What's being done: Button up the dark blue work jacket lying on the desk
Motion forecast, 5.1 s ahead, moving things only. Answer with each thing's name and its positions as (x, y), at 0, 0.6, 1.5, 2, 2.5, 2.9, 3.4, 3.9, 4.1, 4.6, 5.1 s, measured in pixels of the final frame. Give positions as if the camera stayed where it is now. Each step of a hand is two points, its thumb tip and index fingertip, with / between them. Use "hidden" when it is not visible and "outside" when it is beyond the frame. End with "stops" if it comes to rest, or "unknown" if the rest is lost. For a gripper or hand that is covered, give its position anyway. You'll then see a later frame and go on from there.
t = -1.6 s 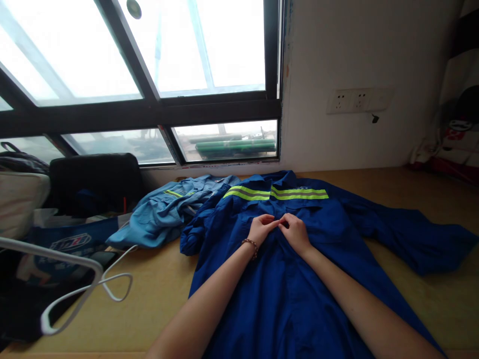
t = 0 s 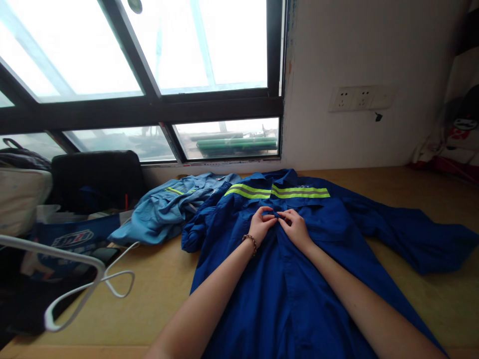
dark blue work jacket with reflective stripes: (286, 254) (287, 254) (296, 255) (293, 255) (294, 255) (294, 256) (294, 258) (294, 257) (294, 257) (292, 257) (290, 256)
left hand: (278, 219)/(273, 210) (279, 211)/(278, 197) (287, 246)/(289, 240) (282, 246)/(282, 242) (284, 240)/(280, 238) (282, 233)/(281, 230) (285, 237)/(282, 232) (282, 233)/(279, 230) (280, 233)/(279, 230) (283, 236)/(281, 232) (283, 234)/(277, 235)
right hand: (282, 219)/(277, 213) (286, 236)/(286, 232) (292, 218)/(291, 226) (290, 253)/(300, 248) (286, 234)/(299, 236) (287, 235)/(285, 235) (291, 246)/(285, 242) (291, 235)/(285, 234) (293, 230)/(284, 231) (288, 234)/(283, 231) (281, 238)/(284, 239)

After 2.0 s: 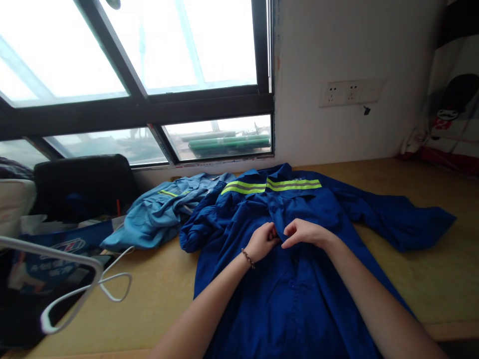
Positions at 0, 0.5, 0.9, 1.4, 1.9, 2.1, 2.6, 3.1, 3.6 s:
left hand: (278, 242)/(277, 237) (278, 235)/(275, 233) (276, 228)/(275, 226) (279, 232)/(277, 228) (276, 229)/(274, 226) (274, 229)/(273, 226) (277, 231)/(275, 228) (277, 230)/(272, 231) (274, 229)/(266, 226)
right hand: (285, 248)/(294, 242) (280, 229)/(293, 231) (281, 230)/(280, 230) (285, 241)/(279, 238) (285, 230)/(279, 229) (286, 225)/(278, 226) (282, 229)/(278, 227) (276, 233)/(279, 234) (273, 237)/(277, 231)

